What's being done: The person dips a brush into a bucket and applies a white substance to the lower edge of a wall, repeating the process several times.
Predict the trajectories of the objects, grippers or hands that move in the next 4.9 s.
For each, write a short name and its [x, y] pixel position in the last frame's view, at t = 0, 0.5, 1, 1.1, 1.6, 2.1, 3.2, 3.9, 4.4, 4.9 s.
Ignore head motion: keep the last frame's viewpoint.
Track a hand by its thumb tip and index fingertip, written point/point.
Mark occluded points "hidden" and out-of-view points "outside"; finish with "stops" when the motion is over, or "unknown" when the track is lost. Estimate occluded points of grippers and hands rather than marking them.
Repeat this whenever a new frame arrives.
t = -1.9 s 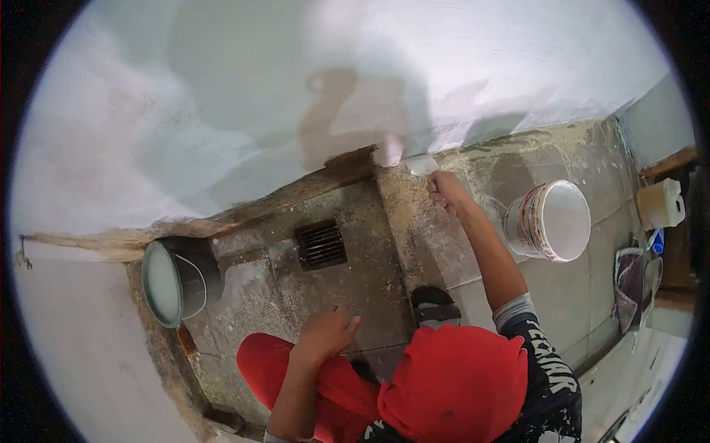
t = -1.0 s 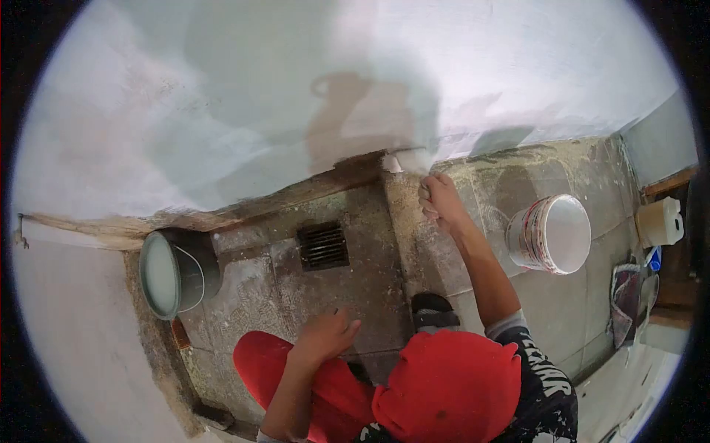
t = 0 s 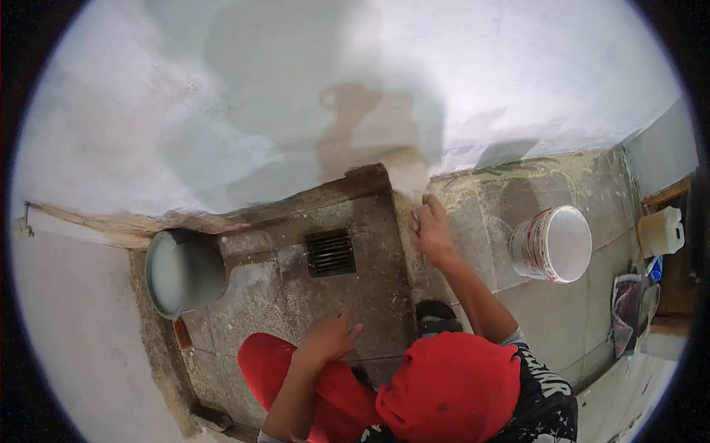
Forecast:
wide white paintbrush: [410, 181] [414, 163] [405, 199] [404, 197] [413, 188] [402, 174] [403, 194] [400, 191] [401, 194] [401, 197]
right hand: [416, 200]/[415, 199] [418, 184]/[418, 187] [407, 213]/[407, 215] [403, 209]/[403, 209] [415, 207]/[416, 210] [403, 190]/[403, 191] [401, 207]/[406, 201] [397, 201]/[404, 198] [398, 209]/[404, 205] [401, 210]/[406, 204]

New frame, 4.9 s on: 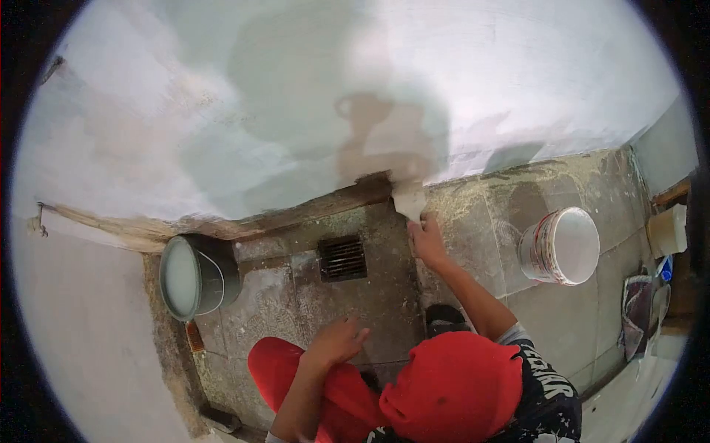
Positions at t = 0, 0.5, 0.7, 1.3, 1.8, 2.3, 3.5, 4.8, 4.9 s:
wide white paintbrush: [410, 203] [446, 193] [548, 200] [555, 245] [569, 245] [594, 230] [468, 203] [398, 208] [398, 207]
left hand: [369, 328]/[358, 311] [364, 329]/[354, 313] [367, 329]/[357, 315] [386, 318]/[373, 309] [399, 311]/[387, 304] [409, 303]/[399, 298] [399, 307]/[387, 303] [361, 339]/[347, 336] [358, 341]/[345, 339]
right hand: [410, 215]/[416, 209] [461, 221]/[460, 216] [559, 233]/[557, 226] [567, 253]/[566, 252] [581, 253]/[582, 255] [610, 252]/[600, 254] [470, 219]/[470, 223] [398, 224]/[401, 230] [398, 222]/[401, 228]

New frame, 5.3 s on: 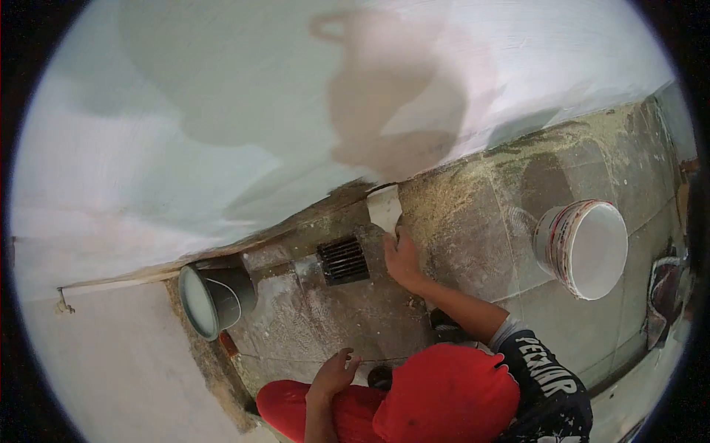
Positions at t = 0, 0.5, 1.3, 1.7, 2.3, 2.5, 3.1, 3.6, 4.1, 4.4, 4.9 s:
wide white paintbrush: [385, 212] [387, 208] [384, 209] [383, 212] [381, 206] [376, 210] [379, 215] [377, 211] [376, 216] [352, 209] [344, 226]
left hand: [359, 356]/[350, 349] [360, 355]/[350, 346] [365, 350]/[356, 342] [368, 347]/[359, 338] [370, 347]/[359, 337] [369, 348]/[359, 339] [368, 348]/[358, 336] [370, 346]/[360, 338] [368, 344]/[359, 336] [371, 343]/[362, 335] [374, 335]/[365, 328]
right hand: [386, 233]/[392, 232] [387, 228]/[394, 225] [385, 230]/[391, 227] [384, 235]/[390, 232] [385, 225]/[391, 220] [380, 234]/[385, 233] [381, 236]/[388, 235] [377, 234]/[383, 236] [376, 239]/[384, 235] [359, 242]/[365, 239] [361, 254]/[366, 246]

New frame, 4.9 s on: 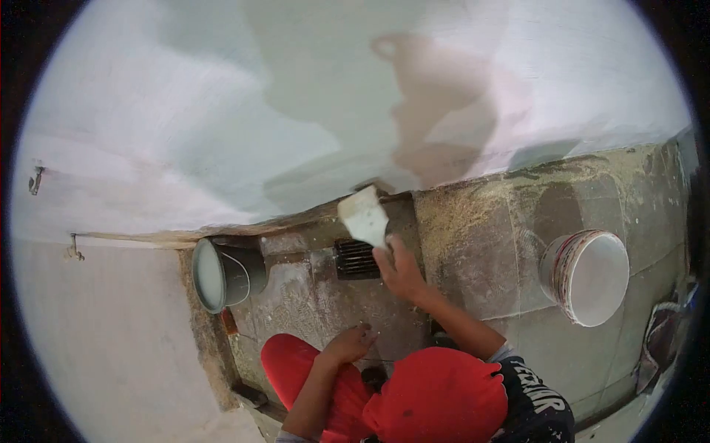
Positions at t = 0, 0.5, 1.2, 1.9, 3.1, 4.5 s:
wide white paintbrush: [366, 220] [401, 252] [449, 270] [549, 323] [634, 311] [497, 311]
white paint bucket with red markings: [586, 277] [586, 277] [586, 277] [586, 277] [580, 273] [492, 282]
left hand: [375, 330]/[368, 324] [375, 359]/[366, 347] [274, 360]/[281, 342] [258, 375]/[270, 359] [271, 338]/[273, 321] [278, 335]/[280, 319]
right hand: [378, 249]/[383, 243] [408, 278]/[417, 267] [440, 303]/[464, 289] [568, 354]/[563, 370] [606, 311]/[611, 317] [496, 336]/[521, 327]

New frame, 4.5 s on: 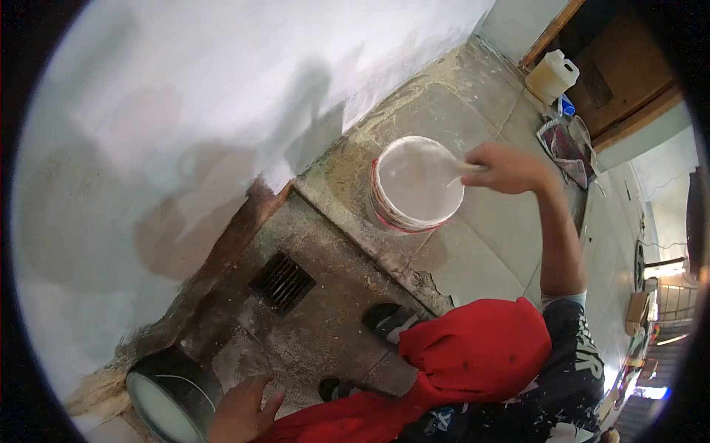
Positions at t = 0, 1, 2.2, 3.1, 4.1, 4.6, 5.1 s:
wide white paintbrush: [444, 169] [408, 177] [286, 234] [295, 221] [294, 213] stops
left hand: [284, 394]/[268, 381] [280, 386]/[264, 375] [280, 413]/[264, 395] [270, 441]/[251, 426] [273, 429]/[253, 412] stops
right hand: [463, 177]/[470, 166] [426, 176]/[432, 180] [313, 253]/[314, 251] [306, 235]/[316, 230] [299, 223]/[309, 218] stops

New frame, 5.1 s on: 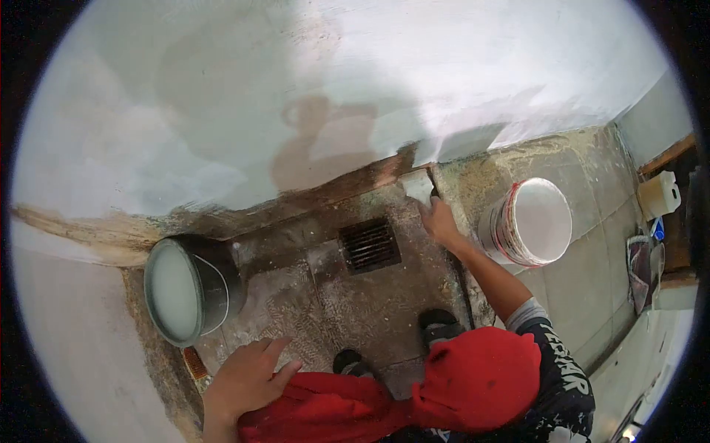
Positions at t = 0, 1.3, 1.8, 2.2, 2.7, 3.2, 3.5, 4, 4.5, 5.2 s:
wide white paintbrush: [418, 188] [421, 191] [429, 190] [433, 178] [434, 176] [435, 164] [423, 178] [427, 167] [415, 180] [412, 179]
right hand: [417, 204]/[428, 204] [423, 205]/[432, 207] [430, 205]/[439, 204] [436, 198]/[444, 195] [438, 195]/[448, 193] [439, 186]/[439, 190] [428, 193]/[431, 200] [431, 189]/[431, 197] [420, 197]/[421, 208] [418, 188]/[420, 202]

